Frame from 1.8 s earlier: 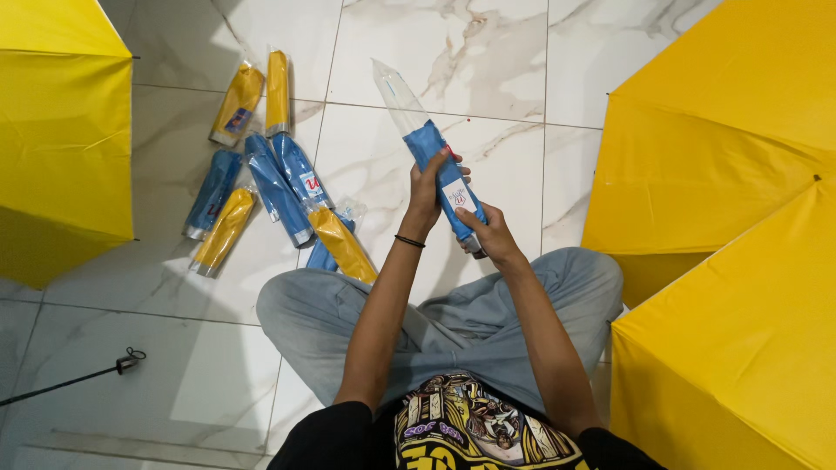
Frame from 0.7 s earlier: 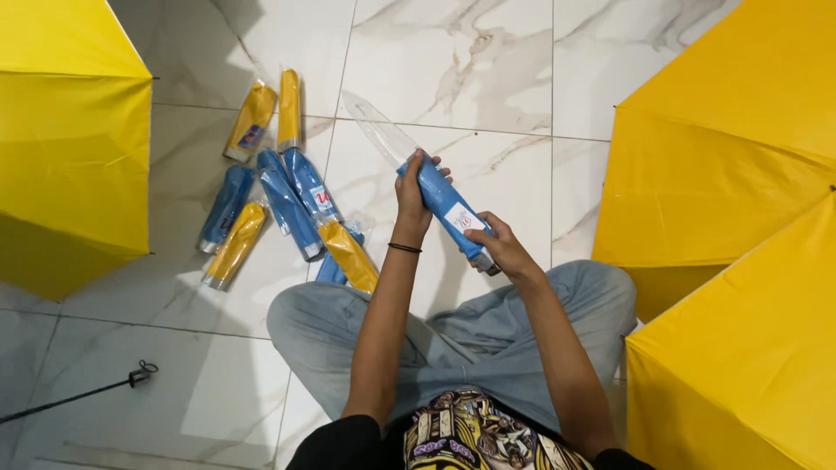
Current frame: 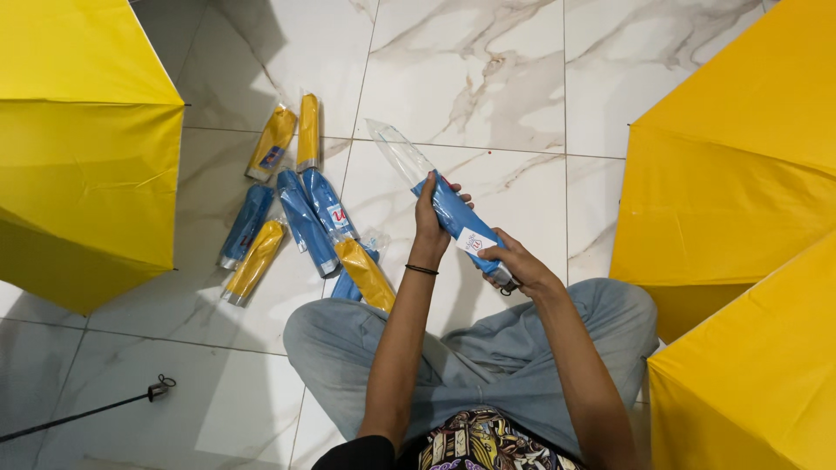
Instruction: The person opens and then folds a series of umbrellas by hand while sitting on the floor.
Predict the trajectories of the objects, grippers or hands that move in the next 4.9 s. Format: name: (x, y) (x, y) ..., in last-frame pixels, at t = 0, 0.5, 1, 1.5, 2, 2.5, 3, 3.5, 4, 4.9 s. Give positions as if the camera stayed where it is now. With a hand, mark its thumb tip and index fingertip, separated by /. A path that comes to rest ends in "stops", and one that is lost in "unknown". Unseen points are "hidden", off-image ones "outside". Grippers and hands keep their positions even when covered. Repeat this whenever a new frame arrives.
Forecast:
folded blue umbrella in clear sleeve: (462, 228) (462, 219) (464, 221) (453, 218) (456, 206) (472, 190) (465, 190) (461, 203) (597, 196) (721, 200)
open yellow umbrella with silver lining: (745, 163) (745, 163) (745, 163) (745, 163) (745, 163) (745, 163) (745, 163) (745, 163) outside outside
left hand: (433, 172)/(454, 183) (445, 176)/(464, 189) (464, 189)/(462, 198) (449, 187)/(452, 199) (469, 198)/(468, 207) (489, 206)/(483, 212) (482, 214)/(472, 214) (478, 229)/(457, 218) (574, 236)/(546, 225) (640, 253)/(632, 228)
right hand: (477, 251)/(476, 243) (475, 240)/(474, 237) (491, 238)/(482, 233) (474, 271)/(477, 236) (474, 270)/(487, 228) (477, 259)/(484, 233) (472, 261)/(487, 234) (464, 227)/(464, 221) (665, 255)/(697, 231) (804, 289)/outside

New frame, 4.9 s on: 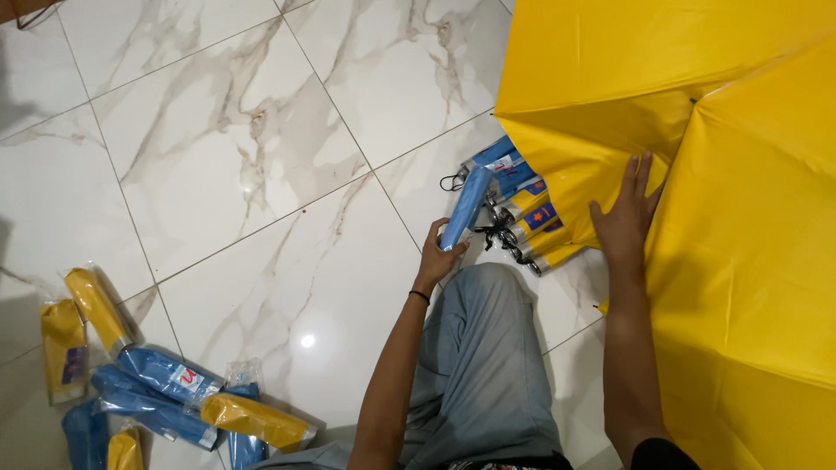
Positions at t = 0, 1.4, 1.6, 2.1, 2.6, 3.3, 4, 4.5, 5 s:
folded blue umbrella in clear sleeve: (466, 208) (528, 174) (531, 171) (529, 184) stops
open yellow umbrella with silver lining: (640, 78) (705, 60) (703, 61) (722, 46) (811, 75) (636, 104) (482, 151) (343, 184) (173, 281)
left hand: (470, 243)/(453, 221) (514, 203)/(513, 177) (509, 199)/(513, 182) (547, 113)/(515, 115) (517, 102)/(521, 104) outside outside outside outside
right hand: (595, 205)/(635, 155) (628, 200)/(670, 157) (623, 201)/(665, 158) (627, 212)/(668, 169) (718, 231)/(795, 221) (816, 179)/(823, 165) (669, 148)/(681, 189) (604, 132)/(611, 177) (488, 202)/(491, 222)

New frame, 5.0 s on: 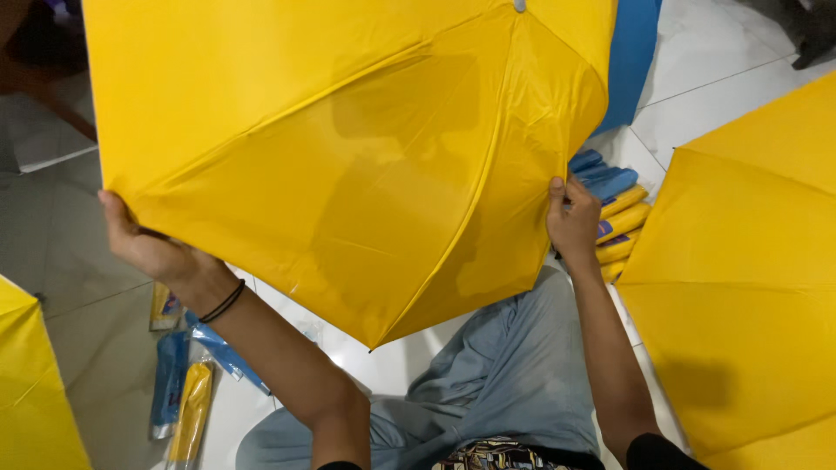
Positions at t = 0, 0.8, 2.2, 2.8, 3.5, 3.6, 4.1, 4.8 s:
open yellow umbrella with silver lining: (372, 137) (237, 174) (241, 161) (271, 132) (273, 55) (274, 65) (262, 104) (221, 131)
left hand: (104, 196)/(118, 155) (66, 322)/(59, 281) (310, 242)/(288, 219) (326, 245)/(305, 237) (336, 213)/(321, 206) (327, 196)/(330, 200) (299, 161)/(297, 167) (207, 234)/(224, 222)
right hand: (556, 179)/(555, 202) (453, 209)/(454, 190) (454, 161)/(439, 151) (460, 139)/(450, 133) (401, 198)/(411, 162) (398, 208)/(405, 173) (422, 220)/(429, 197) (444, 223)/(456, 212)

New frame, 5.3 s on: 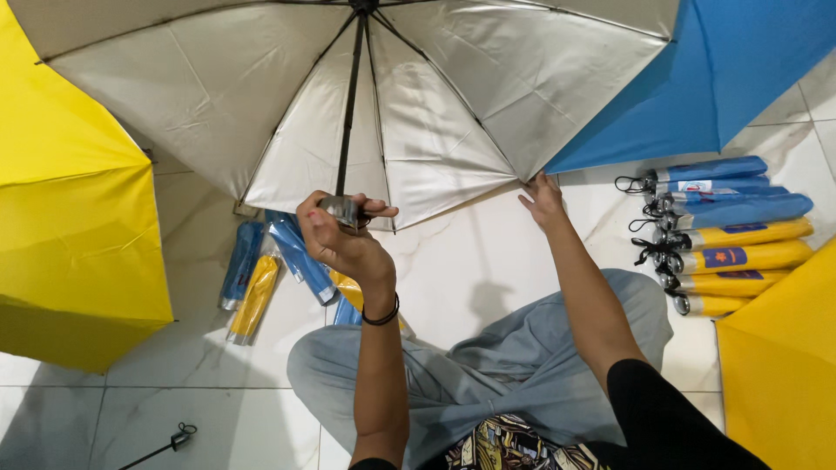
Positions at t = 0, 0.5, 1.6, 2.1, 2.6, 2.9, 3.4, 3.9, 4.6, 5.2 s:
open yellow umbrella with silver lining: (362, 65) (351, 71) (419, 58) (366, 25) (362, 20) (367, 17) outside outside (117, 10) (63, 28)
open blue umbrella: (718, 78) (693, 62) (578, 152) (650, 83) (625, 93) (636, 86) (602, 37) (560, 28) (560, 28) outside
left hand: (307, 218)/(332, 200) (369, 217)/(369, 179) (349, 242)/(357, 176) (347, 241)/(343, 170) (358, 238)/(345, 158) (371, 235)/(361, 155) (374, 214)/(348, 146) (379, 229)/(340, 155) (353, 191)/(306, 138) (316, 183)/(267, 138)
right hand: (542, 170)/(537, 167) (544, 163)/(542, 165) (556, 166)/(558, 170) (540, 150)/(540, 149) (555, 175)/(549, 178) (611, 179)/(638, 173) (537, 149)/(569, 116) (582, 143)/(581, 141) (457, 106)/(445, 98) (372, 75)/(396, 19)

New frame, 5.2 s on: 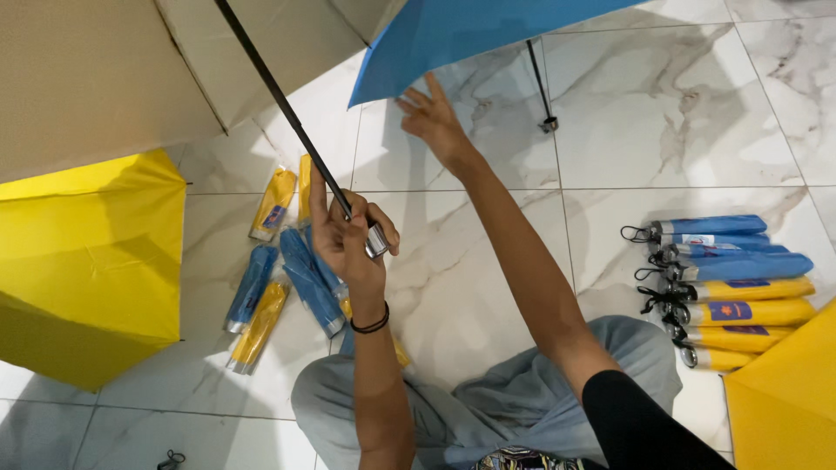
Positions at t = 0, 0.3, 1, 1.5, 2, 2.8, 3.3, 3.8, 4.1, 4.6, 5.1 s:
open yellow umbrella with silver lining: (163, 65) (143, 63) outside (104, 17) (73, 18) outside outside (219, 37) (264, 22) (263, 9) (285, 7)
open blue umbrella: (470, 29) (457, 58) (512, 14) outside outside outside outside (358, 0) (366, 4) outside outside
left hand: (356, 212)/(316, 168) (346, 208)/(303, 152) (341, 176)/(302, 132) (315, 167)/(267, 125) (265, 172)/(202, 129) (226, 194)/(141, 147) (260, 189)/(190, 124) (316, 182)/(258, 111) (339, 170)/(292, 98) (334, 151)/(292, 85) (325, 102)/(288, 35)
right hand: (403, 119)/(428, 72) (394, 166)/(388, 149) (502, 166)/(513, 153) (483, 179)/(489, 157) (502, 96)/(504, 72) (410, 160)/(413, 133) (423, 168)/(424, 160) (446, 26)/outside (396, 77)/(405, 17) outside (425, 4)/outside

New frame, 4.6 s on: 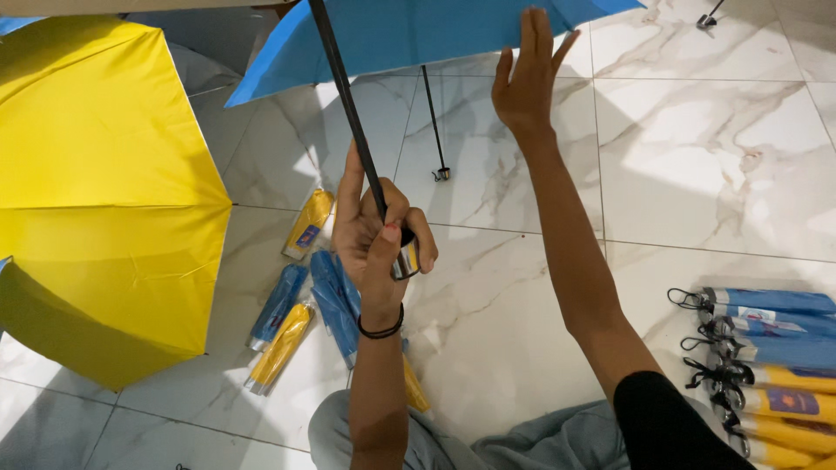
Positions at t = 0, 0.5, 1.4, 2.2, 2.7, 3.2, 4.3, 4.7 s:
open yellow umbrella with silver lining: (340, 78) (359, 74) (780, 129) outside outside outside (538, 267) (533, 340)
open blue umbrella: (418, 33) (343, 29) (406, 39) stops
left hand: (391, 221)/(355, 149) (387, 169)/(357, 98) (728, 223)/(748, 149) (735, 307)/(763, 247) (779, 330)/(829, 297) (833, 331)/outside (571, 221)/(558, 181) (541, 267)/(541, 282)
right hand: (507, 46)/(525, 10) (486, 56)/(495, 19) (755, 207)/(792, 130) (773, 288)/(811, 236) (765, 297)/(809, 260) (835, 299)/(780, 283) (666, 95)/(615, 141) (575, 188)/(544, 192)

